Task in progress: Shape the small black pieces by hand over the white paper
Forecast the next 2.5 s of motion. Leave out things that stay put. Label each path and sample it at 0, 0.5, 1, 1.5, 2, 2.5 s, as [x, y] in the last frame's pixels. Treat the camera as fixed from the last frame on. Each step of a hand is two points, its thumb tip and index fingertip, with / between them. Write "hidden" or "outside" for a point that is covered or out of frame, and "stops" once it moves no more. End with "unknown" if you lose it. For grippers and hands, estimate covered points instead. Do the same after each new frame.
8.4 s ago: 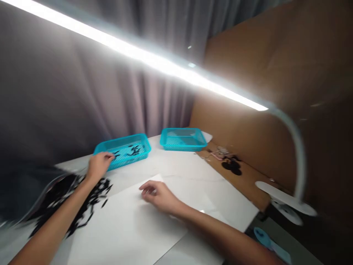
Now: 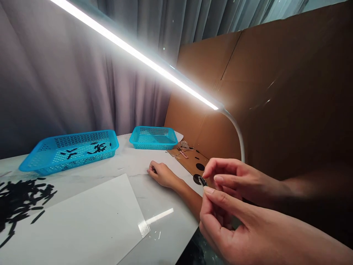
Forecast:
handful of small black pieces: hidden hidden [154, 172] [154, 172] [154, 172] [145, 180]
right hand: [216, 181]/[209, 185] [146, 173]/[147, 174] [146, 174]/[151, 176] [147, 174]/[151, 175] [147, 173]/[151, 175] [181, 175]/[174, 179]

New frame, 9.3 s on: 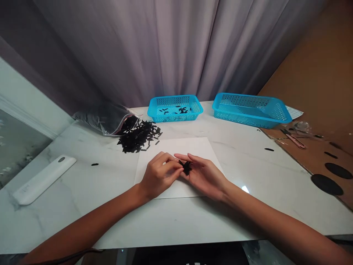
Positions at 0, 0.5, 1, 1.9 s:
right hand: [187, 154]/[179, 154] [184, 160]/[181, 161] [182, 159]/[180, 165] [184, 162]/[184, 171]

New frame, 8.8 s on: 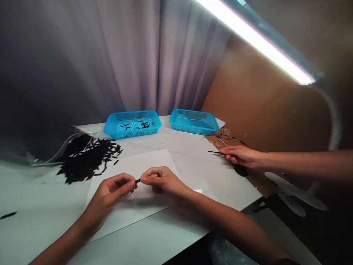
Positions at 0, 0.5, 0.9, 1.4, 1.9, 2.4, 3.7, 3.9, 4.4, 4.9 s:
small black piece: [8, 215] [8, 215] [8, 215] [139, 180] [142, 177] [133, 185] [133, 195] [133, 195] [133, 195] [130, 189]
handful of small black pieces: hidden hidden hidden hidden hidden [156, 180] hidden hidden hidden [146, 192]
left hand: [137, 181]/[136, 187] [133, 182]/[135, 188] [1, 219]/[12, 205] [141, 181]/[138, 182] [154, 175]/[156, 169] [132, 189]/[131, 185] [130, 199]/[129, 198] [130, 198]/[129, 198] [130, 198]/[128, 197] [128, 192]/[129, 190]
right hand: [140, 181]/[142, 182] [137, 182]/[142, 187] [136, 181]/[142, 188] [140, 174]/[139, 175] [144, 168]/[142, 166] [136, 183]/[140, 188] [134, 192]/[139, 200] [134, 191]/[138, 199] [135, 191]/[138, 199] [142, 187]/[134, 181]

